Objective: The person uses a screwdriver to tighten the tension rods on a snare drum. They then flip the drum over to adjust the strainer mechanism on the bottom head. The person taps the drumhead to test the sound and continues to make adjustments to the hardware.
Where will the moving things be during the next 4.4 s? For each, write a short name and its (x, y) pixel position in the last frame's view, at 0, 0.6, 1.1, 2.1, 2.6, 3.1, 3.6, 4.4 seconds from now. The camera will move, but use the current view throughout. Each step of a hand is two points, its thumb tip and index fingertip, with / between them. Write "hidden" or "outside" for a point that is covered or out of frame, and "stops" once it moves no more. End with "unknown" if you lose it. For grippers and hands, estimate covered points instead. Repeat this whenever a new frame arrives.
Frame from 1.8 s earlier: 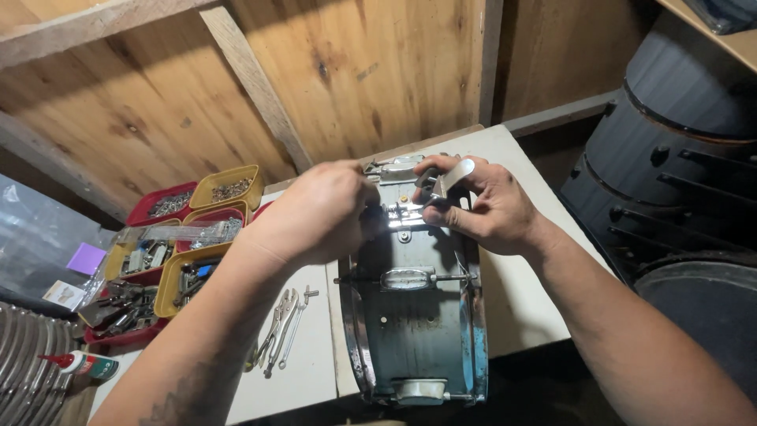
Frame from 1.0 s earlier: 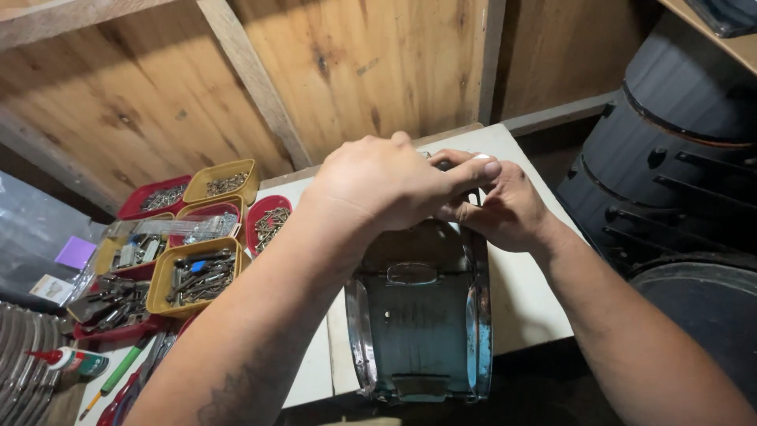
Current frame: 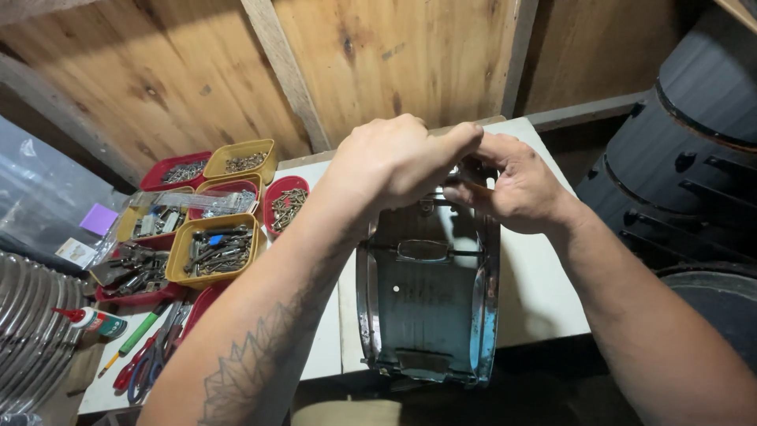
snare drum with chrome rims: (428, 270) (422, 267) (423, 267) (426, 258) (427, 253) (429, 251) (432, 250) (441, 249)
left hand: (475, 136)/(428, 166) (450, 125)/(413, 165) (454, 126)/(415, 162) (407, 161)/(412, 146) (411, 155)/(411, 154) (399, 157)/(399, 161) (401, 156)/(400, 161) (405, 186)/(400, 154)
right hand: (439, 187)/(440, 171) (437, 188)/(428, 156) (439, 190)/(428, 158) (487, 170)/(478, 127) (489, 277)/(494, 256) (457, 273)/(456, 257) (482, 312)/(470, 286) (495, 276)/(518, 213)

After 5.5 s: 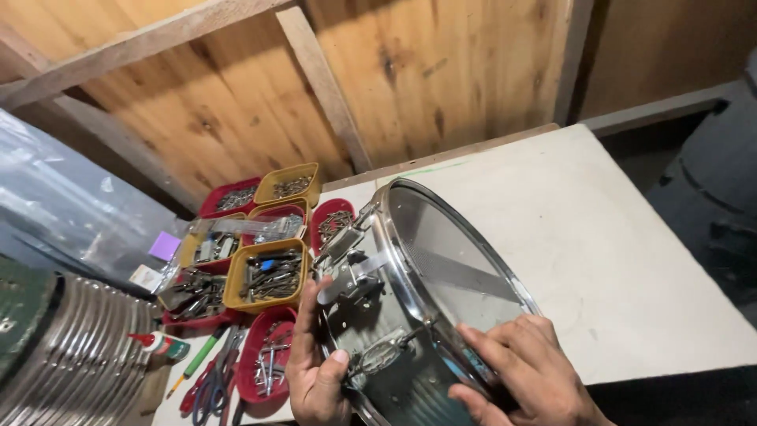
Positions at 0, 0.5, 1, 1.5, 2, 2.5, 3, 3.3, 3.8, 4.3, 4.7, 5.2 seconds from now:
snare drum with chrome rims: (420, 314) (422, 318) (429, 310) (439, 308) (452, 311) (451, 307) (447, 309) (461, 309) (477, 313) (493, 290) (495, 291) (490, 282)
left hand: (343, 355)/(311, 287) (310, 362)/(284, 300) (327, 342)/(291, 284) (335, 336)/(305, 276) (352, 337)/(320, 275) (333, 349)/(306, 290) (319, 359)/(290, 307) (321, 353)/(316, 319) (338, 352)/(335, 321) (355, 345)/(351, 312) (356, 348)/(351, 309) (385, 363)/(374, 341)
right hand: (454, 387)/(470, 323) (435, 301)/(409, 271) (432, 266)/(388, 250) (448, 258)/(408, 243) (482, 242)/(456, 225) (556, 421)/(520, 372) (515, 402)/(516, 391) (484, 406)/(492, 387) (469, 414)/(475, 392) (510, 320)/(562, 333) (523, 342)/(577, 362) (561, 379)/(540, 360)

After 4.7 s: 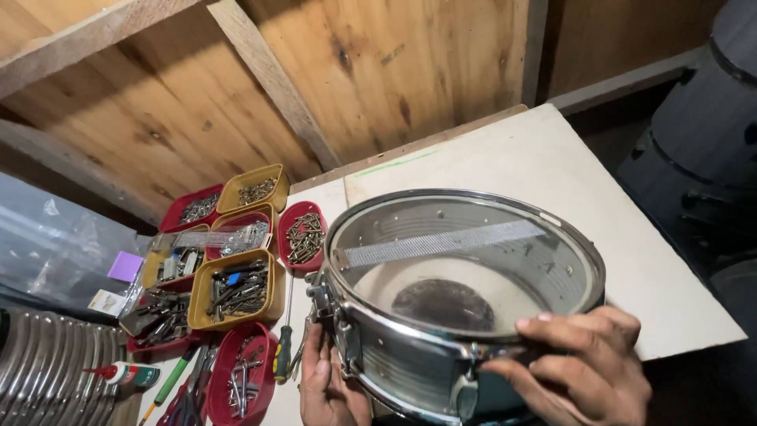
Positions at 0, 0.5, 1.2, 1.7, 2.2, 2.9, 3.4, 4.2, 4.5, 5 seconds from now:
snare drum with chrome rims: (459, 298) (459, 283) (480, 236) (463, 228) (443, 237) (433, 217) (439, 221) (453, 283) stops
left hand: (321, 367)/(317, 323) (359, 375)/(348, 350) (370, 286)/(361, 267) (385, 260)/(367, 241) (385, 280)/(360, 252) (388, 216)/(361, 205) (348, 232)/(350, 234) (331, 355)/(317, 344) (339, 369)/(318, 352) (340, 368)/(318, 346)
right hand: (482, 361)/(539, 379) (531, 386)/(510, 367) (601, 297)/(579, 268) (576, 219)/(575, 207) (510, 214)/(521, 199) (495, 191)/(505, 178) (522, 182)/(542, 200) (570, 308)/(611, 293) (579, 325)/(614, 306) (581, 322)/(618, 303)

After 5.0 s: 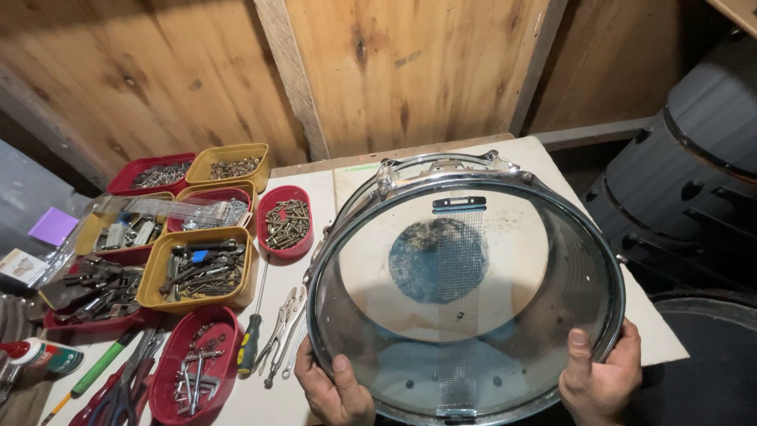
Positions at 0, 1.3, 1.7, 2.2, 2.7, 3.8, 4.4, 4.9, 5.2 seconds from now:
snare drum with chrome rims: (464, 288) (438, 241) stops
left hand: (339, 361)/(310, 337) (337, 263)/(330, 242) (343, 256)/(334, 238) (369, 241)/(354, 221) (372, 241)/(354, 221) (376, 244)/(354, 222) stops
right hand: (578, 331)/(605, 316) (515, 229)/(535, 234) (510, 225)/(532, 234) (427, 260)/(428, 252) (466, 248)/(468, 246) (468, 246)/(476, 239) stops

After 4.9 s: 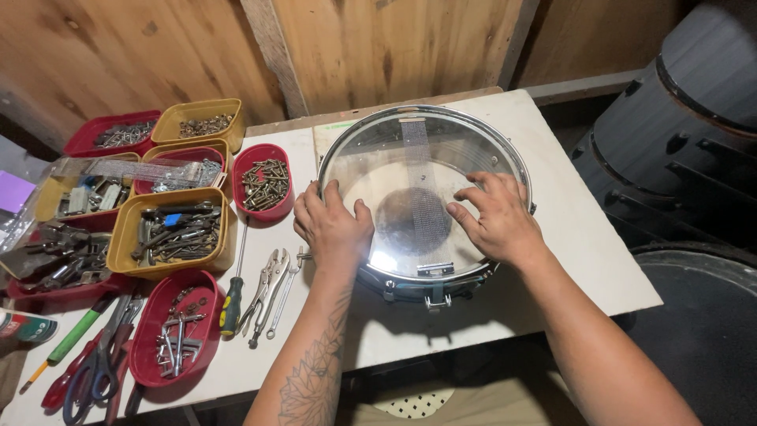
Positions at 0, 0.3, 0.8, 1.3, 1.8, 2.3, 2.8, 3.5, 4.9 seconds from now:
left hand: (359, 207)/(334, 184) (360, 207)/(335, 184) (369, 210)/(351, 180) (369, 212)/(348, 183) (377, 208)/(367, 187) (389, 211)/(387, 190) (390, 209)/(381, 190) (369, 185)/(345, 165) (379, 207)/(359, 180)
right hand: (450, 208)/(458, 200) (450, 208)/(459, 200) (451, 208)/(459, 200) (455, 210)/(461, 202) (464, 209)/(460, 196) (471, 203)/(467, 187) (468, 203)/(465, 195) (478, 192)/(478, 184) (469, 206)/(474, 195)

